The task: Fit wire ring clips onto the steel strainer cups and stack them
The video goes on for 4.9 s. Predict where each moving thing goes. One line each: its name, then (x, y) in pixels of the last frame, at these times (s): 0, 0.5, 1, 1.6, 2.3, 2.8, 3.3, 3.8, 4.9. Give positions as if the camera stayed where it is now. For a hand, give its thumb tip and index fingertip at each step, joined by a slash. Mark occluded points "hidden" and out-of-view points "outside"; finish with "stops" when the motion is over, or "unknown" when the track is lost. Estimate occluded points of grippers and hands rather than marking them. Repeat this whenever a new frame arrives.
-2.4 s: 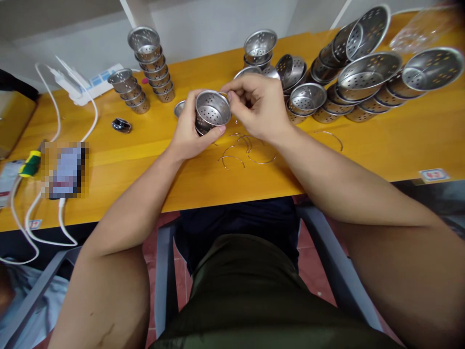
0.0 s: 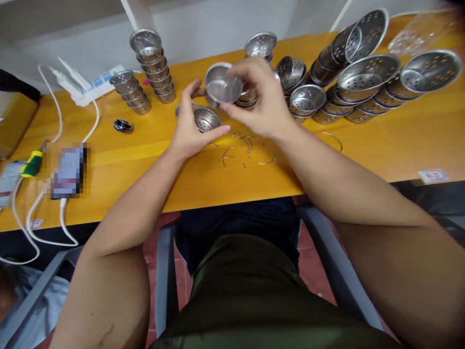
perforated steel strainer cup: (223, 85) (326, 58) (308, 90) stops
perforated steel strainer cup: (206, 120) (206, 113) (207, 109) (209, 108) (204, 105) (208, 108) (213, 111) (213, 112) (207, 114)
thin wire ring clip: hidden (274, 129) (274, 129) (275, 129) (247, 48) (244, 58) (226, 98) (225, 102) (214, 115)
left hand: (224, 133)/(200, 82) (220, 126)/(199, 81) (219, 130)/(198, 83) (222, 130)/(203, 88) (215, 133)/(203, 89) (215, 136)/(205, 95) (221, 139)/(209, 101) (220, 137)/(209, 95) (217, 137)/(212, 104)
right hand: (222, 104)/(218, 76) (315, 78)/(340, 21) (305, 104)/(322, 101) (283, 134)/(283, 143) (243, 63)/(243, 71) (241, 65)/(241, 76) (213, 105)/(218, 109) (215, 105)/(213, 97) (211, 124)/(220, 117)

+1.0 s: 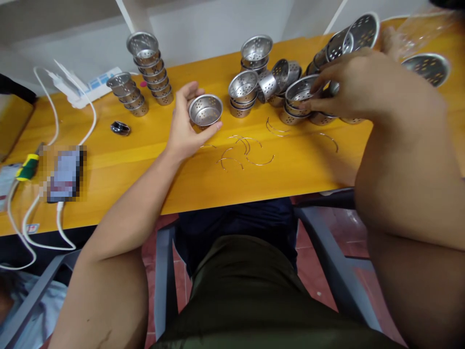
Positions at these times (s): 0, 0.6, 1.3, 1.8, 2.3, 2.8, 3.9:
thin wire ring clip: (272, 130) (272, 131) (244, 53) (241, 62) (224, 100) (223, 104) (212, 118)
left hand: (217, 132)/(196, 86) (220, 132)/(201, 90) (213, 136)/(201, 91) (213, 138)/(203, 98) (219, 141)/(207, 103) (218, 139)/(207, 97) (215, 139)/(210, 107)
right hand: (302, 106)/(318, 103) (280, 135)/(281, 144) (240, 67)/(240, 75) (238, 69)/(238, 79) (211, 108)/(216, 111) (213, 107)/(211, 99) (209, 127)/(218, 120)

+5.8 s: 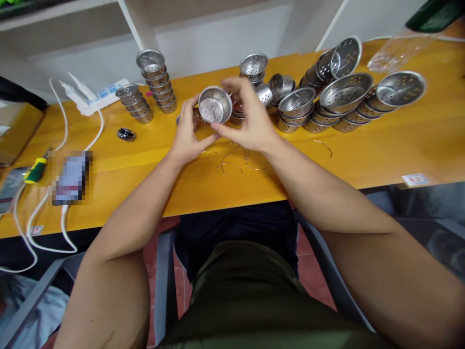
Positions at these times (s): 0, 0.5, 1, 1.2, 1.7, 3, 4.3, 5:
perforated steel strainer cup: (215, 106) (257, 54) (252, 58) stops
perforated steel strainer cup: (185, 121) (188, 121) (186, 120) (189, 115) (194, 117) (198, 120) (204, 120) (210, 124)
perforated steel strainer cup: (265, 95) (265, 95) (265, 95) (265, 95) (265, 116) stops
thin wire ring clip: hidden hidden hidden hidden (256, 144) (250, 144) (222, 106) (219, 115)
left hand: (217, 141)/(201, 97) (201, 131)/(176, 102) (192, 131)/(175, 108) (194, 132)/(181, 106) (200, 132)/(187, 108) (207, 137)/(193, 109) (208, 146)/(202, 106) (214, 149)/(212, 113)
right hand: (208, 127)/(212, 82) (246, 69)/(263, 44) (261, 58)/(263, 13) (259, 73)/(250, 55) (269, 116)/(260, 115) (252, 147)/(255, 146) (214, 107)/(219, 109) (210, 118)/(215, 119)

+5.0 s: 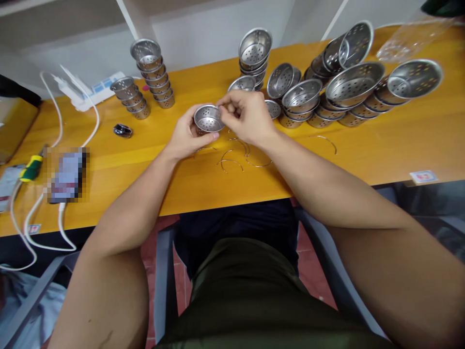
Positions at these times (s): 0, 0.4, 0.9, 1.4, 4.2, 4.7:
perforated steel strainer cup: (209, 119) (210, 120) (203, 120) (205, 121) (260, 32) (260, 32)
thin wire ring clip: (218, 110) (217, 110) (214, 121) (212, 124) hidden hidden
left hand: (213, 146)/(211, 108) (219, 150)/(214, 106) (214, 133)/(212, 113) (218, 143)/(210, 108) (167, 75)/(139, 43) (155, 57)/(123, 30)
right hand: (209, 113)/(214, 114) (211, 113)/(210, 112) (208, 131)/(215, 123) (204, 136)/(215, 125) (243, 167)/(243, 159) (234, 162)/(235, 165)

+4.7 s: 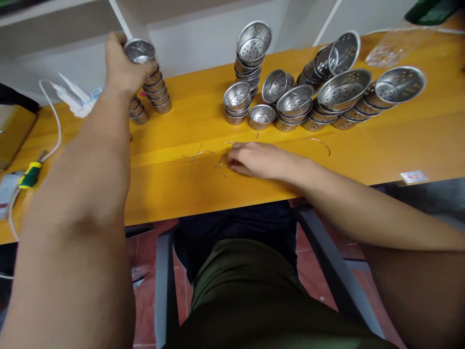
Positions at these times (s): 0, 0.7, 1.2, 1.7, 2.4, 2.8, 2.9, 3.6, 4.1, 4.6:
perforated steel strainer cup: (139, 52) (202, 119) (202, 121) (204, 122) (205, 120) (208, 121) (210, 116) (284, 53) (276, 75) (340, 22)
thin wire ring clip: (231, 158) (230, 150) (227, 98) (228, 113) (217, 125) (216, 132) (220, 124) (305, 33) (288, 61) (367, 16)
left hand: (153, 64)/(121, 38) (213, 141)/(196, 104) (205, 141)/(198, 106) (208, 144)/(199, 108) (211, 142)/(200, 106) (209, 144)/(202, 105) (209, 142)/(201, 103) (205, 140)/(201, 110) (211, 136)/(207, 115) (248, 131)/(259, 128)
right hand: (232, 165)/(233, 169) (235, 158)/(234, 154) (215, 97)/(226, 101) (214, 110)/(223, 109) (212, 134)/(213, 128) (217, 135)/(212, 137) (219, 128)/(216, 128) (297, 58)/(286, 56) (283, 76)/(287, 75) (365, 23)/(340, 35)

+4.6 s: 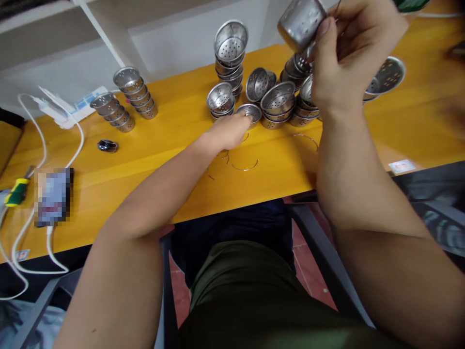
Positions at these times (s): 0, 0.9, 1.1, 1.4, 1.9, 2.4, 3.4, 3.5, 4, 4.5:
perforated steel strainer cup: (301, 23) (255, 86) (248, 97) (238, 111) (238, 111) (238, 111) (238, 111) (238, 111) hidden hidden
short stack of steel strainer cups: (129, 81) (129, 81) (129, 81) (132, 82) (132, 76) (143, 85) (181, 124) stops
thin wire ring clip: (336, 12) (265, 68) (254, 77) (240, 88) (238, 90) (236, 92) (221, 122) (220, 122) (221, 114) (193, 84)
left hand: (237, 131)/(248, 128) (180, 116)/(173, 112) (132, 86)/(100, 58) (147, 108)/(110, 64) (148, 103)/(125, 66) (169, 105)/(136, 75) (198, 139)/(176, 115) (198, 138)/(177, 115) (198, 136)/(176, 107) (208, 138)/(179, 102)

